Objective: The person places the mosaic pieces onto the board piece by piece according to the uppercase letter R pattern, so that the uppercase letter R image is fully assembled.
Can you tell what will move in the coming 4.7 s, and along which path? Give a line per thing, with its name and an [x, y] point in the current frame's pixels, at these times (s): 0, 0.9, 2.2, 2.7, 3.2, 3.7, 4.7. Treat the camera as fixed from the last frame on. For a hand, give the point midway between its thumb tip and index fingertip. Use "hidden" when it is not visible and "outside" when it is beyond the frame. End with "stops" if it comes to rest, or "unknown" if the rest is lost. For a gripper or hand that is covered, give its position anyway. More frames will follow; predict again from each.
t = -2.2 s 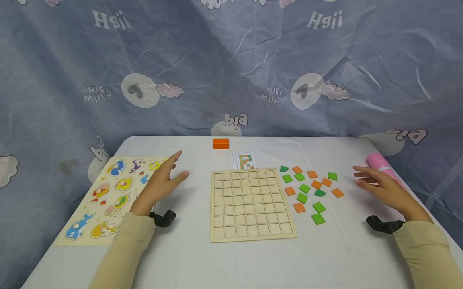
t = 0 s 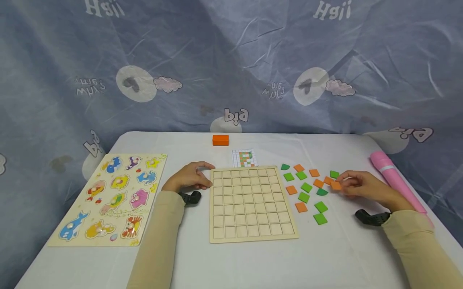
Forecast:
orange square tile: [336, 185] [298, 175] [253, 172] [241, 177] [237, 180] stops
right hand: [346, 188] [307, 174] [262, 171] [249, 178] [244, 180] [243, 181] [286, 185]

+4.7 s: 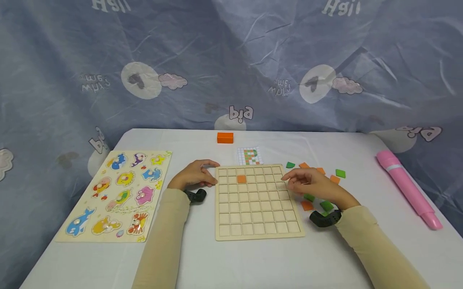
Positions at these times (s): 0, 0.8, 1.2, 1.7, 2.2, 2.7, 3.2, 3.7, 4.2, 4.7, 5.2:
light green square tile: [327, 206] [327, 206] [327, 206] [327, 206] [327, 206] [327, 203] [326, 196] [312, 190] [294, 182] [275, 179] [261, 176]
right hand: [292, 184] [332, 196] [333, 197] [338, 202] [335, 207] [336, 205] [336, 198] [321, 190] [303, 182] [283, 180] [269, 177]

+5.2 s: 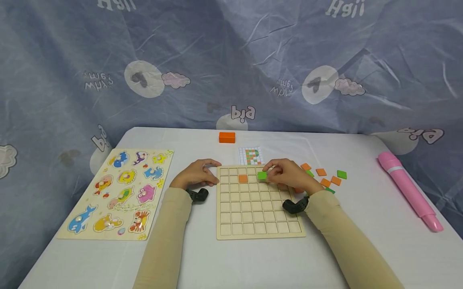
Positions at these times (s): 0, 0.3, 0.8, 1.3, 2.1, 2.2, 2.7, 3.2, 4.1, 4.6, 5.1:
light green square tile: [263, 176] [256, 177] stops
right hand: [270, 176] [263, 177] [260, 178] [260, 179] [286, 172] [293, 174] [317, 186] [318, 189] [318, 205] stops

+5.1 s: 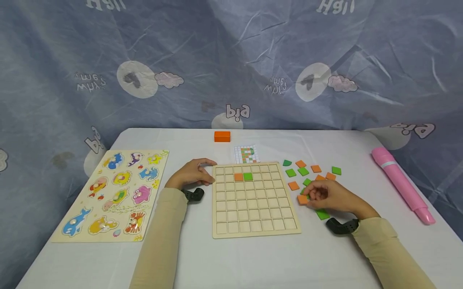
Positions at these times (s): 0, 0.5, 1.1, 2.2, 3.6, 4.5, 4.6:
orange square tile: [303, 199] [298, 190] [279, 182] [262, 175] [257, 176] stops
right hand: [312, 201] [307, 192] [287, 183] [269, 175] [269, 172] [327, 176] [330, 177]

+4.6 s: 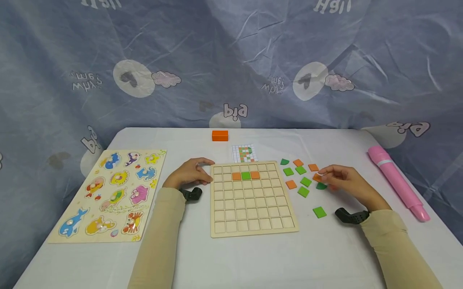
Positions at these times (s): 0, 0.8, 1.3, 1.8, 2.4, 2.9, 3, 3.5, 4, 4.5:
dark green quarter-circle tile: [321, 186] [321, 186] [321, 186] [319, 186] [321, 187] [319, 185] [318, 185] [301, 177] [280, 173] [270, 171]
right hand: [327, 176] [329, 186] [326, 187] [325, 190] [325, 190] [325, 189] [324, 189] [306, 180] [285, 175] [275, 172]

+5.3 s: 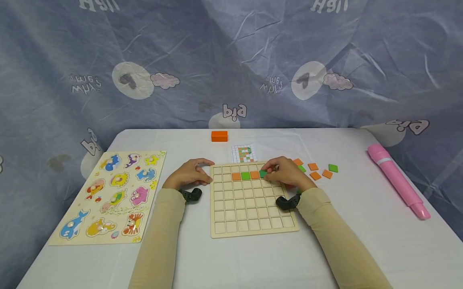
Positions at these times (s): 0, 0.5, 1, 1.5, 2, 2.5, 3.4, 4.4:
light green square tile: [319, 211] [319, 211] [319, 211] [319, 211] [319, 211] [319, 211] [320, 211] [306, 195]
right hand: [268, 175] [267, 175] [278, 171] [313, 183] [331, 192] [332, 199] [330, 212] [316, 195]

